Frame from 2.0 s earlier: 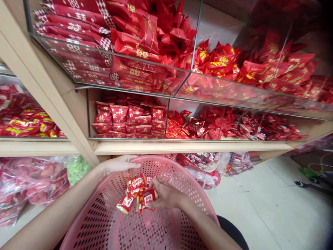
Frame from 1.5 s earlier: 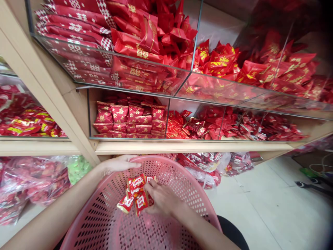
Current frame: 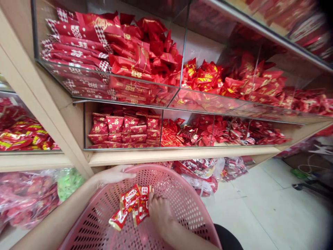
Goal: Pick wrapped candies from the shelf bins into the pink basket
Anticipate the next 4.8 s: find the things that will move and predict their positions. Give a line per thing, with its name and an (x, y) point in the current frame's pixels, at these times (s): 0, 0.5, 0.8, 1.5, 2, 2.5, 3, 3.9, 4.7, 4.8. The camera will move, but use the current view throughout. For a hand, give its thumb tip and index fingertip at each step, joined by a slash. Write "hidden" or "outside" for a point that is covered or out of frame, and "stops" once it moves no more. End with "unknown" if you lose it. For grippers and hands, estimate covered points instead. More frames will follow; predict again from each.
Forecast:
pink perforated plastic basket: (140, 217) (150, 202) (151, 197) (149, 201) (141, 221) (139, 223) (138, 223) (144, 208) (150, 199) (150, 199)
red candy with white label: hidden hidden (187, 125) (189, 125) (162, 185) (150, 187) (144, 194) (142, 188) stops
right hand: (151, 213)/(152, 200) (174, 145)/(174, 149) (188, 121)/(184, 116) (199, 122)/(196, 124) (168, 173)/(170, 180) (154, 189)/(153, 187) (147, 205)/(144, 198) (144, 202)/(140, 196) (182, 127)/(181, 126) (178, 127)/(179, 127)

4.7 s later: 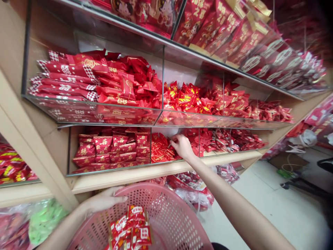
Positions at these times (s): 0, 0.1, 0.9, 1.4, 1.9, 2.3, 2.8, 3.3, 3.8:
pink perforated plastic basket: (143, 225) (143, 225) outside outside outside (137, 243) (136, 239) outside outside
red candy with gold characters: hidden (169, 143) (166, 186) (163, 243) (155, 229) (151, 230) stops
red candy with gold characters: hidden hidden hidden hidden hidden hidden (163, 145) (173, 153) (171, 246)
right hand: (172, 141)/(171, 140) (168, 141)/(169, 141) (177, 184)/(181, 188) (165, 227)/(162, 230) (158, 207)/(155, 212) (168, 153)/(166, 154) (163, 142)/(162, 145) (186, 149)/(186, 152) (171, 227)/(173, 234)

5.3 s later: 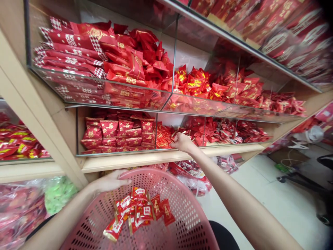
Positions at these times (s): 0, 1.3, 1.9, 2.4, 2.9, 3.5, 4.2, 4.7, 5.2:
pink perforated plastic basket: (140, 217) (132, 231) (136, 221) (136, 226) (136, 225) (133, 228) (135, 220) (139, 216) (138, 216)
red candy with gold characters: (173, 141) (156, 202) (156, 214) stops
red candy with gold characters: hidden hidden hidden (165, 143) (176, 145) (166, 203) (162, 205) stops
right hand: (171, 145)/(175, 142) (159, 204)/(158, 199) (169, 141)/(172, 141) (161, 143)/(169, 143) (181, 146)/(181, 144) (165, 203)/(167, 204) (171, 186)/(171, 190) (175, 141)/(177, 138) (175, 141)/(176, 137)

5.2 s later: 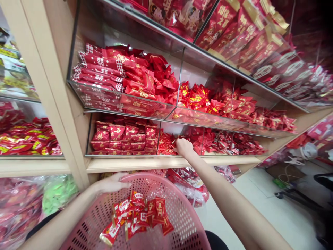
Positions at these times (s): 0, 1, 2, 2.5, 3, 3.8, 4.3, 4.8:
pink perforated plastic basket: (137, 219) (133, 233) (130, 234) (132, 231) (135, 225) (140, 217) (137, 227) (137, 228)
red candy with gold characters: (174, 144) (181, 164) (150, 199) stops
red candy with gold characters: hidden hidden hidden hidden (170, 137) (183, 147) (166, 196) (163, 201)
right hand: (175, 148)/(177, 145) (189, 162)/(186, 160) (152, 192)/(150, 192) (162, 190)/(160, 196) (169, 135)/(166, 131) (187, 145)/(184, 145) (164, 188)/(169, 193) (163, 192)/(163, 197)

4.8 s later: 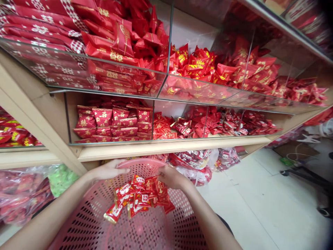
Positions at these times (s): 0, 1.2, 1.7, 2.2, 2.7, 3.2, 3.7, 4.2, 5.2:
pink perforated plastic basket: (134, 212) (138, 200) (137, 199) (140, 195) (138, 203) (136, 210) (134, 212) (133, 211) (131, 215)
red candy with gold characters: hidden hidden (167, 131) (185, 128) (184, 138) (162, 166) (155, 179) (150, 182) (145, 180)
right hand: (162, 177)/(162, 181) (172, 127)/(172, 130) (166, 127)/(168, 132) (197, 130)/(195, 132) (196, 136)/(192, 140) (158, 169)/(160, 164) (157, 186)/(149, 174) (154, 188)/(147, 170) (144, 197)/(142, 182)

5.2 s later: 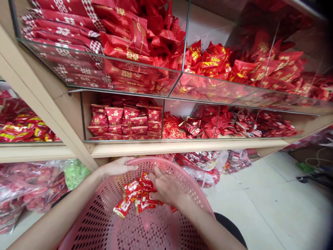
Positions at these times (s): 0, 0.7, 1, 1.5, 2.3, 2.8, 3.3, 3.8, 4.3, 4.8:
red candy with white label: (148, 198) (148, 198) (148, 198) (148, 198) (148, 198) (143, 199) (139, 201) stops
red candy with gold characters: (153, 178) (152, 176) (153, 180) (155, 181) (158, 181) (158, 181) (158, 181) (157, 184) (156, 184) hidden
right hand: (152, 195)/(150, 180) (150, 195)/(149, 188) (155, 182)/(153, 179) (156, 176)/(153, 175) (151, 198)/(150, 196) (151, 200)/(147, 202) (145, 204)/(140, 197) (155, 195)/(151, 178) (166, 195)/(158, 176) unknown

